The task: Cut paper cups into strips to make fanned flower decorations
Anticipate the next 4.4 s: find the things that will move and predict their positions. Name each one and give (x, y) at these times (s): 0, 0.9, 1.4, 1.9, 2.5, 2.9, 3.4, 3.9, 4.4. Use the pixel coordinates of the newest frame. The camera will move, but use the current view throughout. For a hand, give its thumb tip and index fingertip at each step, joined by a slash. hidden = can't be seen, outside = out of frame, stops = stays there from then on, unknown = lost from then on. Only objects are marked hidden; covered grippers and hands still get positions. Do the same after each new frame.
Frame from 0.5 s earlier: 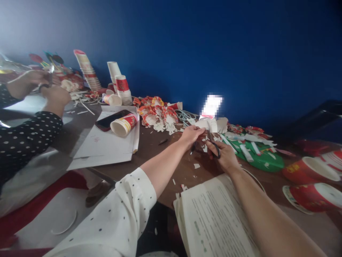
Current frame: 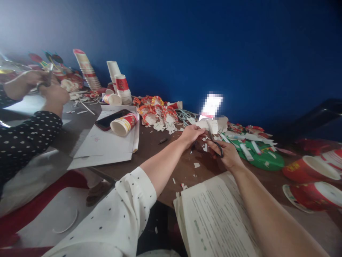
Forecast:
left hand: (206, 128)/(204, 131) (208, 128)/(204, 130) (208, 128)/(205, 130) (209, 130)/(206, 132) (210, 129)/(206, 132) (206, 126)/(205, 128) (209, 131)/(208, 132) (212, 133)/(209, 134) (209, 129)/(206, 132)

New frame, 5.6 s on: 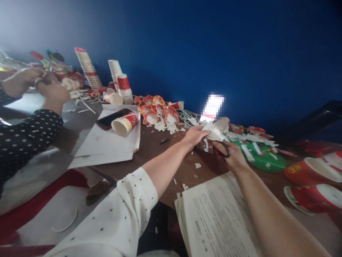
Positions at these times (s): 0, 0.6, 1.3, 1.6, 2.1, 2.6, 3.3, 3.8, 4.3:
white paper cup cutout: (214, 132) (214, 132) (213, 132) (212, 131) (206, 131) (206, 130) (207, 129) (207, 129) hidden
left hand: (211, 131)/(211, 132) (211, 131)/(210, 133) (212, 131)/(211, 133) (213, 131)/(210, 132) (208, 128)/(205, 130) (206, 128)/(203, 132) (207, 129)/(206, 131) (209, 131)/(207, 133) unknown
right hand: (212, 141)/(217, 151) (211, 141)/(216, 150) (210, 141)/(215, 151) (209, 141)/(214, 150) (209, 141)/(210, 144) (210, 142)/(208, 142) (211, 143)/(209, 146) (211, 141)/(211, 146) (211, 140)/(215, 149)

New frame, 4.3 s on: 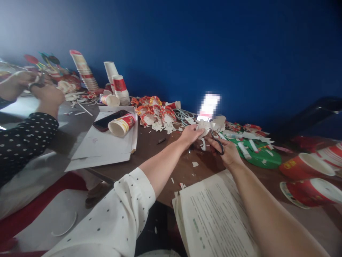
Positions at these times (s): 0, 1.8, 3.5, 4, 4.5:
right hand: (207, 138)/(211, 147) (207, 140)/(207, 143) (207, 142)/(207, 144) (208, 144)/(208, 145) (209, 145)/(209, 146)

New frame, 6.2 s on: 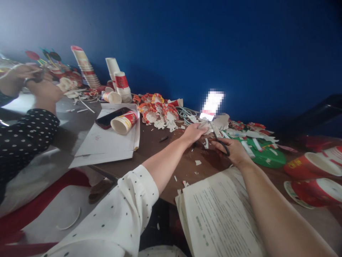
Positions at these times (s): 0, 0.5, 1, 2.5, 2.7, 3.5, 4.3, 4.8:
white paper cup cutout: (206, 126) (206, 127) (206, 127) (209, 128) (208, 128) (210, 129) (213, 133) (213, 132)
right hand: (210, 142)/(210, 145) (210, 141)/(209, 142) (211, 140)/(210, 144) (213, 142)/(211, 142) (211, 140)/(209, 140) (212, 139)/(212, 145) (211, 139)/(217, 149) (211, 139)/(218, 149)

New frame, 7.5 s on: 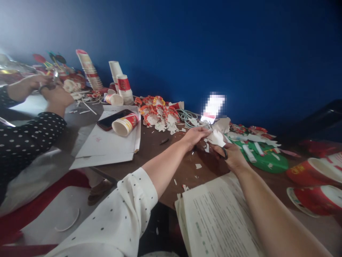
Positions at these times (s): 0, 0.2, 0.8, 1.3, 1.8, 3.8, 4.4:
white paper cup cutout: (216, 137) (215, 138) (215, 138) (217, 137) (216, 137) (212, 138) (209, 139)

